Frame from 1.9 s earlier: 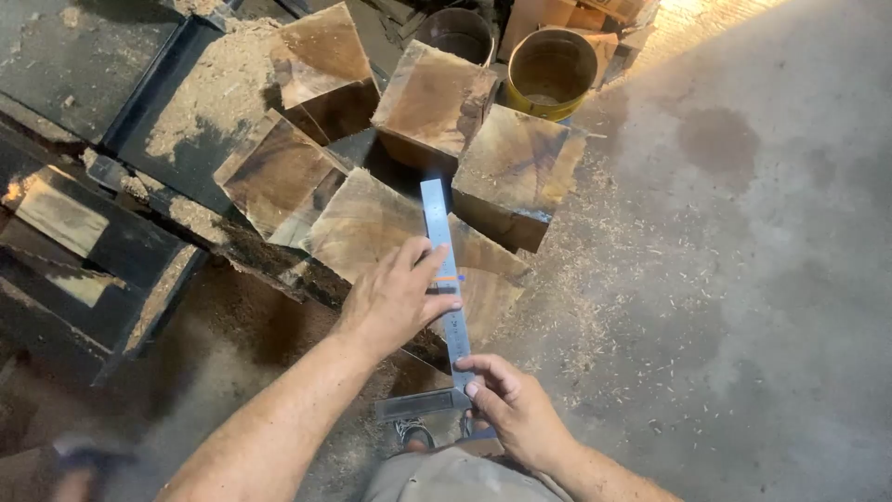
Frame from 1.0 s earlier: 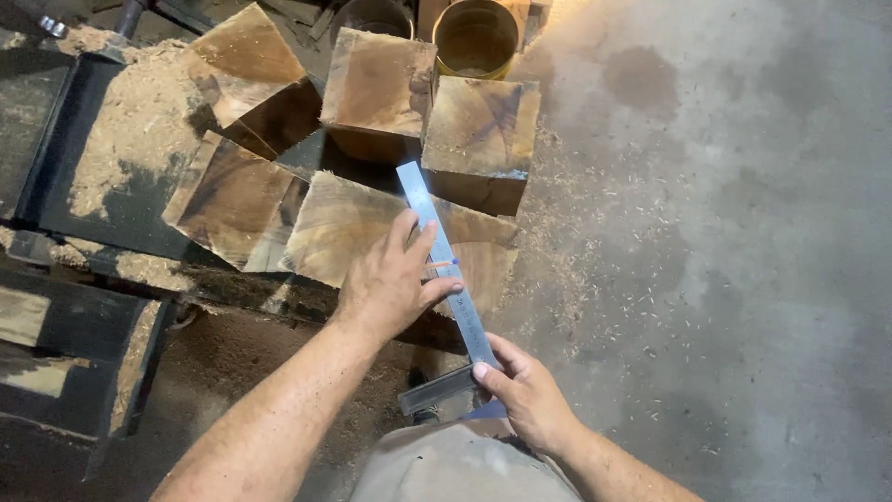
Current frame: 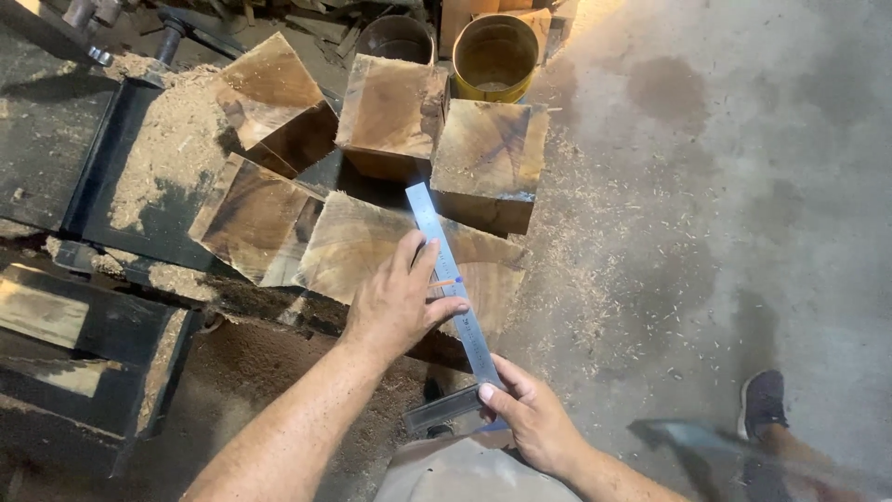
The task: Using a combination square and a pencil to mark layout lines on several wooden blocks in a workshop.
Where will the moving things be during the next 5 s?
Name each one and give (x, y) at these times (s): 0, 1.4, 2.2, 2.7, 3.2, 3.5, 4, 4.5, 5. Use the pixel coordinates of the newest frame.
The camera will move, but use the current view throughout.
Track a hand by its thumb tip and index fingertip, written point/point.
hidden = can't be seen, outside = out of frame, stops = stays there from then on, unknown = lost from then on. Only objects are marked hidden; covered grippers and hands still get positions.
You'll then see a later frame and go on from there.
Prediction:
steel try square: (464, 319) (455, 316) (450, 319) (450, 319) (450, 319) (449, 318) (454, 319) (448, 319) (481, 348)
orange pen with blue ends: (445, 283) (488, 268) (478, 280) (488, 290) (482, 284) (481, 284) (528, 294) (504, 382) (610, 319)
left hand: (467, 308)/(432, 241) (456, 307)/(421, 246) (454, 310)/(419, 252) (453, 309)/(420, 251) (448, 306)/(420, 250) (449, 307)/(418, 247) (461, 311)/(420, 255) (455, 310)/(409, 271) (400, 376)/(384, 333)
right hand: (481, 387)/(465, 365) (514, 281)/(514, 267) (470, 283)/(460, 271) (480, 293)/(468, 282) (471, 280)/(462, 271) (474, 284)/(467, 280) (520, 293)/(511, 308) (474, 391)/(487, 407) (578, 331)/(578, 345)

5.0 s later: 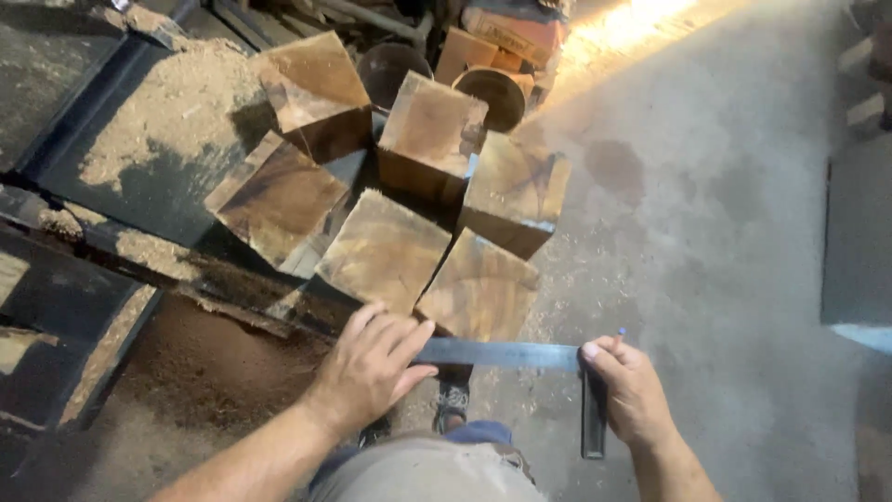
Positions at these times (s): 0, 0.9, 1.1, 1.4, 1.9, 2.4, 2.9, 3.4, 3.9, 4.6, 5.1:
steel try square: (509, 354) (510, 293) (507, 293) (505, 295) (504, 292) (502, 291) (503, 290) (500, 282) (485, 289) stops
orange pen with blue ends: (617, 342) (579, 259) (579, 257) (582, 270) (584, 266) (582, 264) (580, 263) (593, 288) (490, 346) (457, 333) (452, 331)
left hand: (433, 372)/(431, 327) (446, 322)/(429, 290) (430, 324)/(411, 300) (422, 319)/(406, 297) (421, 313)/(407, 291) (421, 314)/(409, 291) (422, 315)/(410, 292) (421, 312)/(409, 291) (417, 323)/(401, 297) (458, 334)/(456, 340) (481, 328)/(480, 319)
right hand: (588, 349)/(585, 362) (551, 281)/(553, 285) (552, 283)/(556, 288) (551, 294)/(550, 290) (554, 292)/(552, 287) (549, 291)/(550, 287) (548, 288)/(550, 285) (571, 278)/(568, 264) (501, 333)/(481, 304) (471, 348)/(480, 315) (497, 330)/(484, 311)

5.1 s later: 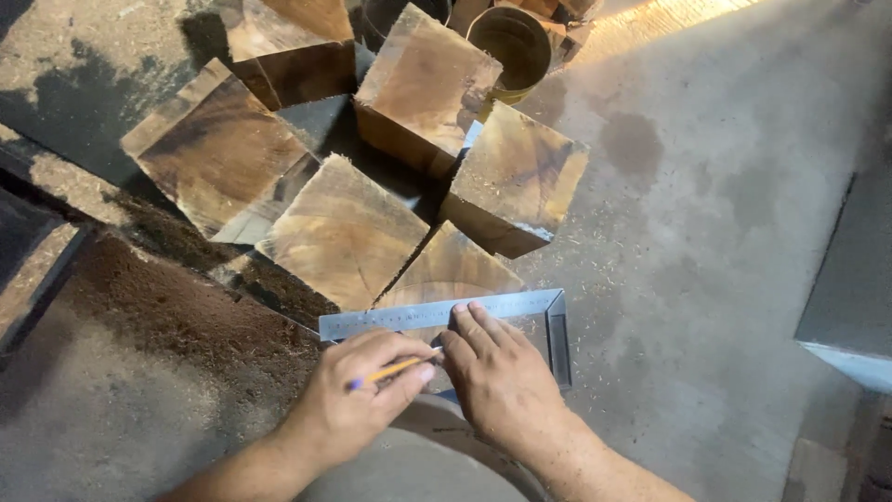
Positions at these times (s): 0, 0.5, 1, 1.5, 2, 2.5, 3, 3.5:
steel try square: (453, 311) (467, 307) (460, 306) (467, 306) (467, 306) (455, 305) (464, 309) (475, 306)
orange pen with blue ends: (394, 370) (338, 311) (347, 355) (346, 356) (346, 353) (339, 356) (380, 328) (411, 304)
left hand: (429, 372)/(432, 356) (370, 293)/(384, 267) (369, 343)/(375, 319) (369, 332)/(376, 319) (369, 332)/(376, 321) (362, 329)/(369, 318) (422, 308)/(428, 317) (447, 299)/(438, 315)
right hand: (454, 361)/(443, 335) (444, 377)/(444, 332) (453, 370)/(442, 331) (523, 347)/(534, 300) (538, 344)/(542, 301) (438, 374)/(452, 316) (444, 371)/(454, 321) (438, 379)/(460, 319)

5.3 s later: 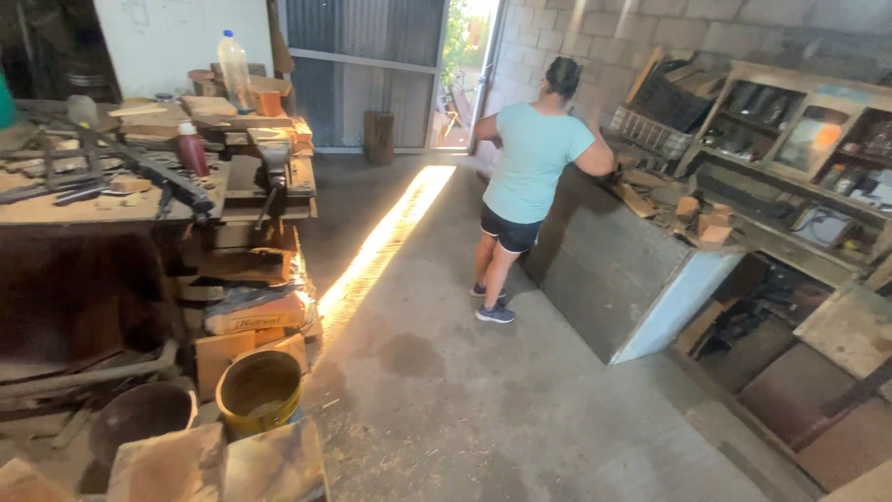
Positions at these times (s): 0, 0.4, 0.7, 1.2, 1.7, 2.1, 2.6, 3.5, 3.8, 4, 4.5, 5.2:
steel try square: hidden outside outside outside outside (320, 451) (315, 465) (289, 440) (287, 443) (281, 445) stops
orange pen with blue ends: hidden hidden outside outside outside outside outside (338, 476) (322, 486) stops

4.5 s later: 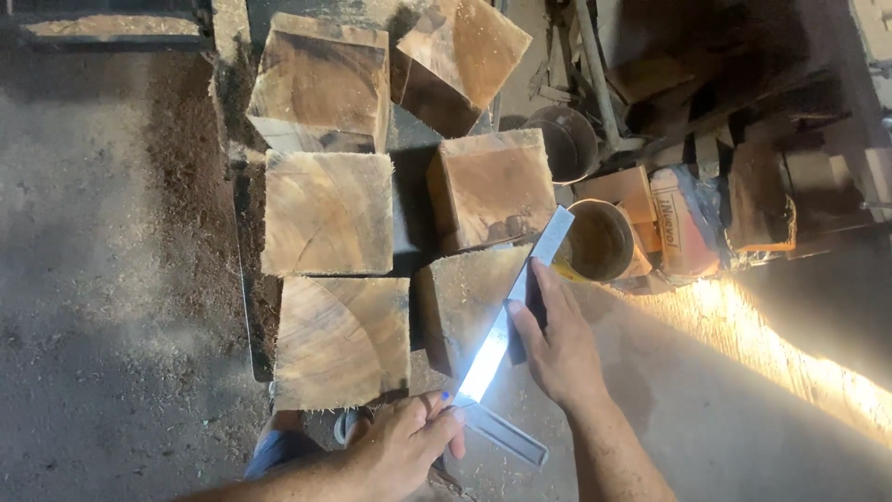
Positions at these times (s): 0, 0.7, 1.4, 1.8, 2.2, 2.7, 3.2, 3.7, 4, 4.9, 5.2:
steel try square: (500, 332) (497, 333) (495, 331) (498, 330) (498, 333) (495, 333) (501, 339) (513, 344) stops
orange pen with blue ends: (442, 399) (446, 400) (446, 404) (447, 403) (447, 405) (446, 402) (403, 437) (487, 309) (503, 308) (533, 270) (536, 268)
left hand: (456, 407)/(451, 454) (459, 405)/(451, 452) (459, 407)/(455, 451) (464, 409)/(454, 453) (462, 409)/(454, 456) (459, 407)/(455, 455) (427, 453)/(425, 462) (536, 322)/(518, 316) (544, 310)/(522, 312) (568, 297)/(523, 305) (575, 295)/(528, 305)
right hand: (516, 299)/(534, 259) (512, 296)/(535, 259) (505, 295)/(532, 259) (508, 295)/(536, 260) (513, 297)/(535, 261) (507, 296)/(535, 261) (518, 305)/(540, 263) (533, 307)/(557, 263) (537, 308)/(561, 265) stops

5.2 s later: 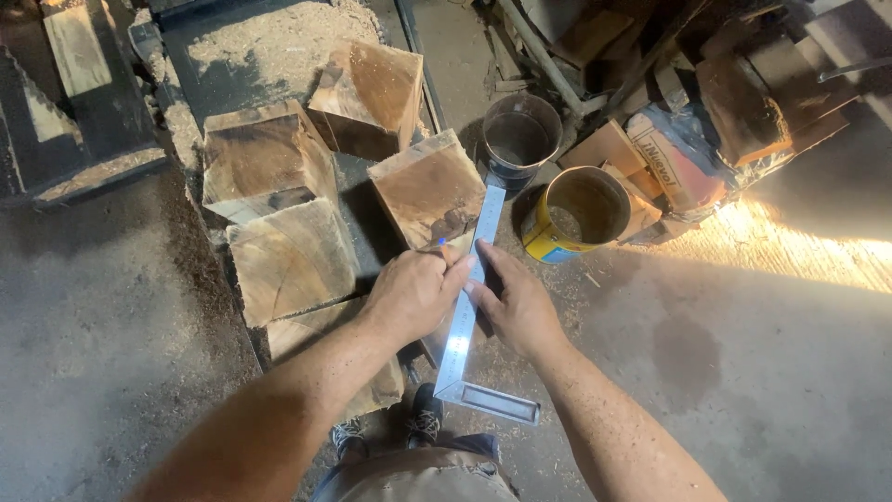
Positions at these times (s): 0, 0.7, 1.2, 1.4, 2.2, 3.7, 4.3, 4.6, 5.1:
steel try square: (463, 319) (457, 299) (466, 280) (460, 302) (510, 311) (489, 285) stops
orange pen with blue ends: (445, 248) (429, 286) (443, 288) (439, 303) (362, 341) (417, 322) (419, 318) (421, 327) (421, 311)
left hand: (480, 259)/(455, 282) (418, 324)/(437, 299) (437, 303)/(456, 299) (435, 331)/(454, 314) (390, 340)/(390, 310) (445, 338)/(434, 302) (450, 340)/(434, 297) (455, 336)/(435, 291) (455, 333)/(438, 293)
right hand: (468, 285)/(482, 240) (471, 292)/(484, 244) (487, 335)/(497, 302) (470, 387)/(467, 349) (581, 328)/(577, 329) (537, 290)/(532, 305) (516, 290)/(512, 302) (548, 303)/(543, 312) (549, 297)/(540, 305)

